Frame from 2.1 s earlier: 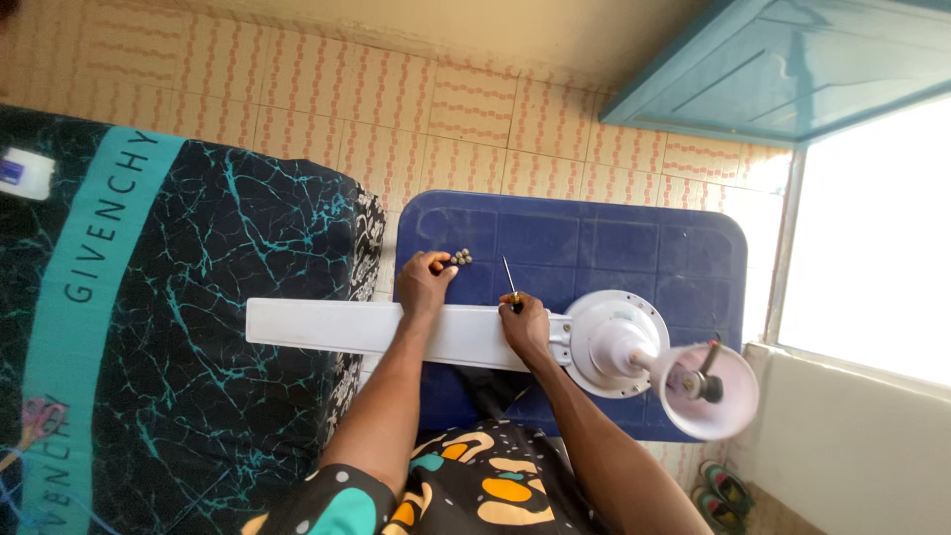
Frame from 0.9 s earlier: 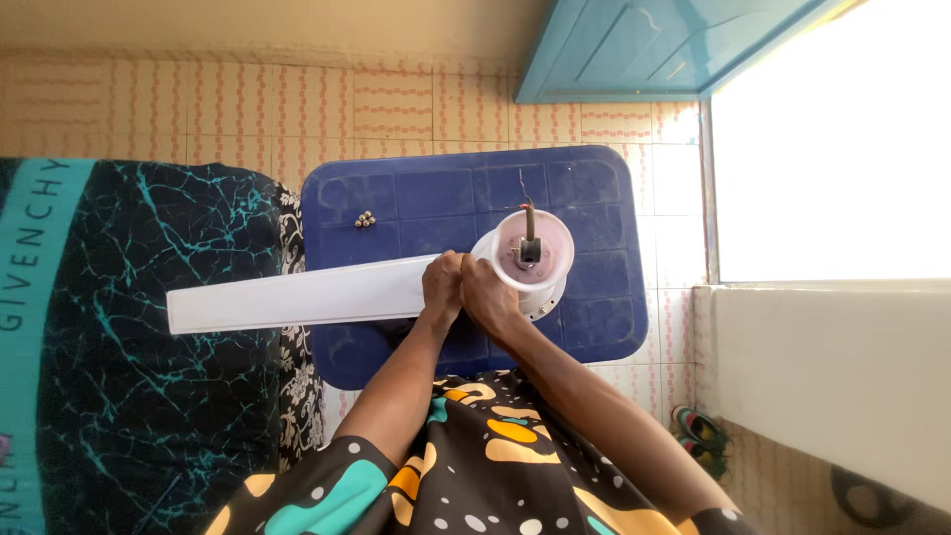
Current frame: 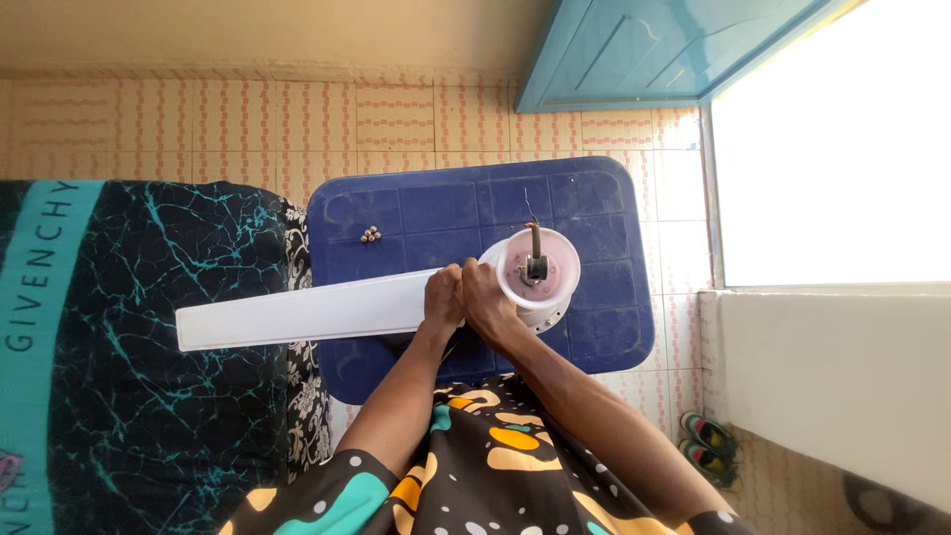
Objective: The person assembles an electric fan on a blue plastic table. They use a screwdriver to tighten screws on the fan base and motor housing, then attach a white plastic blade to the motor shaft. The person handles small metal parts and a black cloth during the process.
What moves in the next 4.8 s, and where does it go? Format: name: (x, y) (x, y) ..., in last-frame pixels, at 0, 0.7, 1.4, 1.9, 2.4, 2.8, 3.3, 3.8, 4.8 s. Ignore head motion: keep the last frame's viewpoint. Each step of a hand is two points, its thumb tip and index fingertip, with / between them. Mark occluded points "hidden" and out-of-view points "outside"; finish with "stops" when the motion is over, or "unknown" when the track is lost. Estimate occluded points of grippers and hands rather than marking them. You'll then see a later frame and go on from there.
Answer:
left hand: (472, 275)/(460, 288) (473, 274)/(466, 286) (470, 269)/(468, 277) (473, 272)/(467, 281) (475, 272)/(467, 278) (478, 275)/(472, 274) (480, 274)/(472, 279) (482, 274)/(473, 275) (473, 261)/(476, 264)
right hand: (460, 283)/(473, 279) (461, 280)/(466, 271) (457, 271)/(466, 263) (462, 278)/(449, 257) (461, 274)/(457, 260) (467, 274)/(464, 257) (464, 273)/(458, 258) (464, 274)/(457, 254) (463, 261)/(480, 260)

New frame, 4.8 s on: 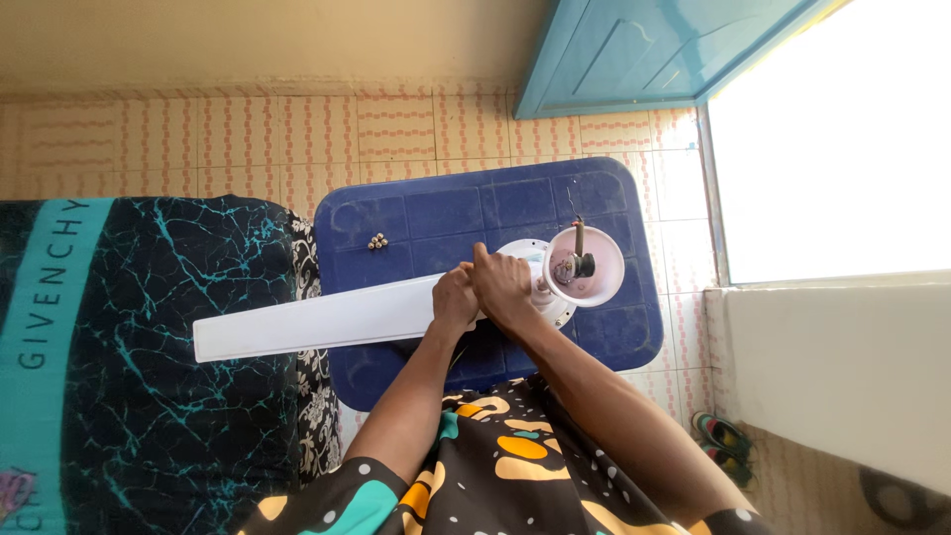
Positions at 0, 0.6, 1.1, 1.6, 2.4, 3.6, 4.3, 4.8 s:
right hand: (466, 268)/(483, 266) (477, 275)/(474, 251) (476, 275)/(480, 249) (478, 279)/(485, 272) (472, 276)/(482, 268) (485, 272)/(488, 248) (481, 271)/(484, 254) (489, 267)/(490, 250)

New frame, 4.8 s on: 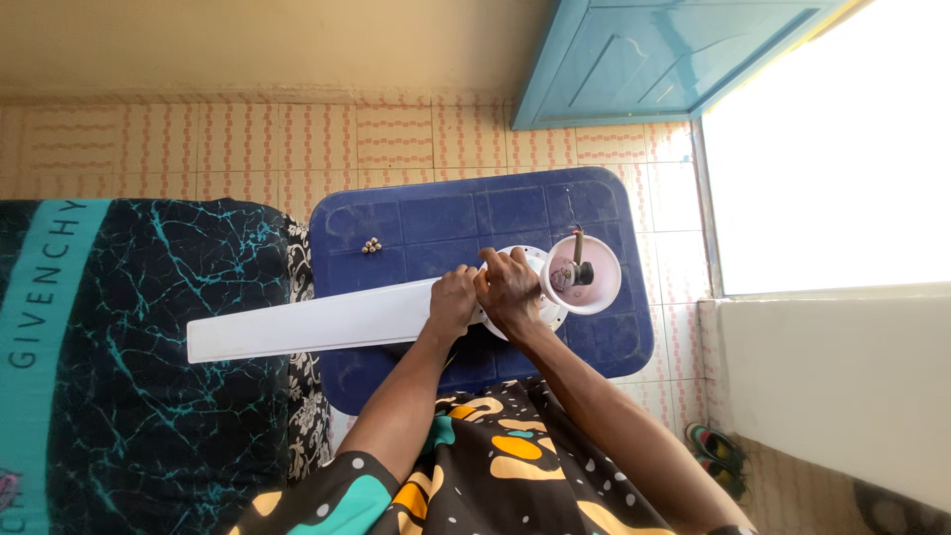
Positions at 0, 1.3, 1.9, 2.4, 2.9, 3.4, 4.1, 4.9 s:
screwdriver with yellow and black handle: hidden hidden hidden (500, 335) (512, 329) (444, 313) (419, 305) hidden
small metal screw: hidden hidden hidden hidden (457, 283) (408, 280) (370, 280) (352, 270)
left hand: (477, 290)/(475, 275) (490, 305)/(470, 291) (494, 291)/(488, 297) (474, 294)/(465, 290) (452, 283)/(460, 282) (404, 279)/(416, 280) (366, 279)/(367, 285) (352, 269)/(349, 265)
right hand: (483, 273)/(484, 257) (485, 284)/(486, 270) (479, 278)/(486, 266) (480, 284)/(479, 262) (461, 276)/(465, 273) (404, 281)/(409, 279) (385, 267)/(388, 267) (378, 262)/(377, 258)

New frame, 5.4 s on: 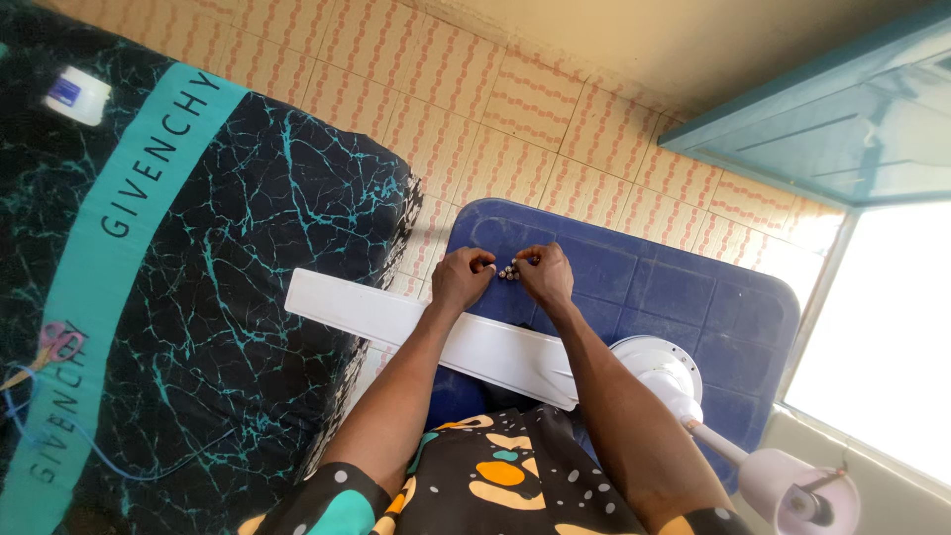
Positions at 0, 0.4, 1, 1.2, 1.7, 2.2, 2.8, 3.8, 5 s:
white fan blade: (431, 331) (431, 331) (431, 331) (431, 331) (431, 331) (431, 331) (431, 331) (431, 331) (455, 303)
left hand: (494, 270)/(490, 260) (493, 277)/(497, 258) (509, 282)/(503, 262) (509, 279)/(504, 259) (500, 282)/(494, 270) (501, 275)/(494, 269) (501, 276)/(495, 269) (545, 332)/(541, 325) (429, 290)/(432, 300)
right hand: (519, 262)/(520, 259) (530, 265)/(523, 256) (533, 276)/(531, 267) (532, 275)/(530, 266) (532, 276)/(531, 265) (532, 277)/(531, 266) (520, 283)/(528, 277) (547, 338)/(557, 338) (576, 353)/(569, 347)

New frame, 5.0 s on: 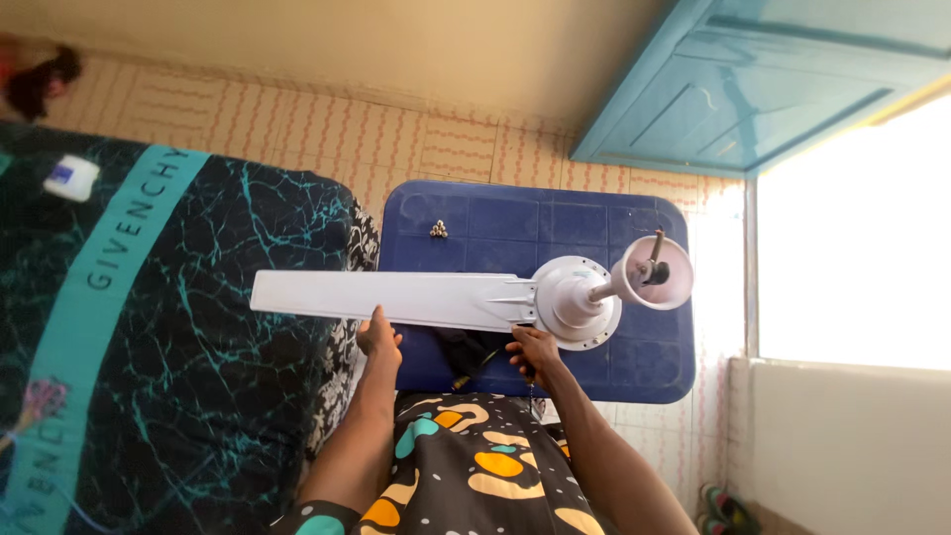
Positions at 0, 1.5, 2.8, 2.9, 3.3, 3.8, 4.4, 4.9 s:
white fan blade: (395, 299) (372, 325) outside outside outside outside outside outside
screwdriver with yellow and black handle: (530, 380) hidden outside outside outside outside outside outside
left hand: (378, 305)/(386, 318) (315, 352)/(326, 347) outside outside outside outside outside outside
right hand: (515, 328)/(512, 331) (488, 334)/(480, 331) outside outside outside outside outside outside

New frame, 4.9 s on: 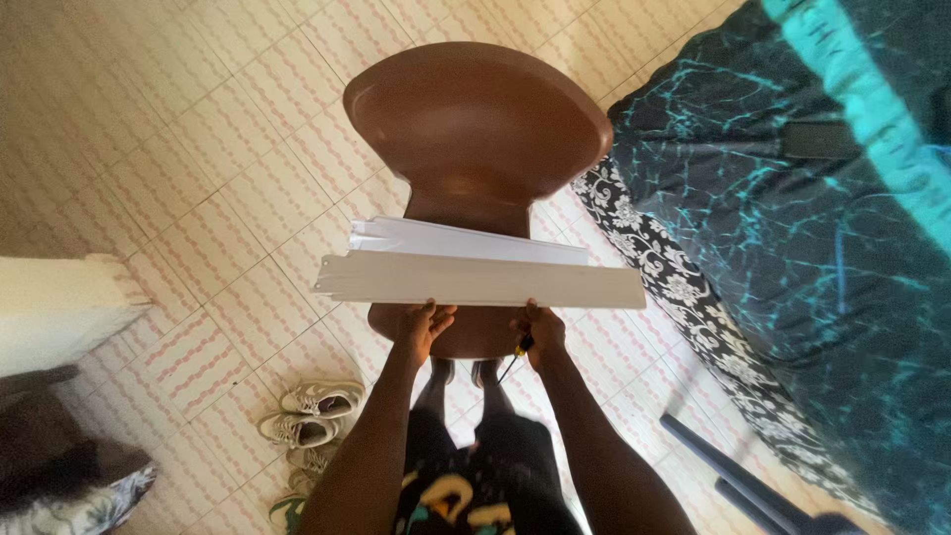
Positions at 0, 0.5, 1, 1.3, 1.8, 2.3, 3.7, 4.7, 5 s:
white fan blade: (478, 282) (484, 254) (495, 253) (493, 265) (480, 262) (499, 281) (590, 277) stops
screwdriver with yellow and black handle: (519, 352) (525, 332) (542, 332) (541, 339) (590, 360) (642, 383) outside outside outside
left hand: (433, 300)/(440, 301) (440, 269)/(442, 273) (457, 268)/(464, 272) (454, 287)/(458, 288) (359, 284)/(338, 293) (369, 258)/(346, 246) (689, 452)/(690, 466) outside outside
right hand: (530, 299)/(526, 307) (540, 279)/(533, 280) (549, 282)/(544, 284) (545, 293)/(541, 296) (582, 307)/(588, 304) (639, 334)/(655, 317) (711, 484)/(693, 468) outside outside

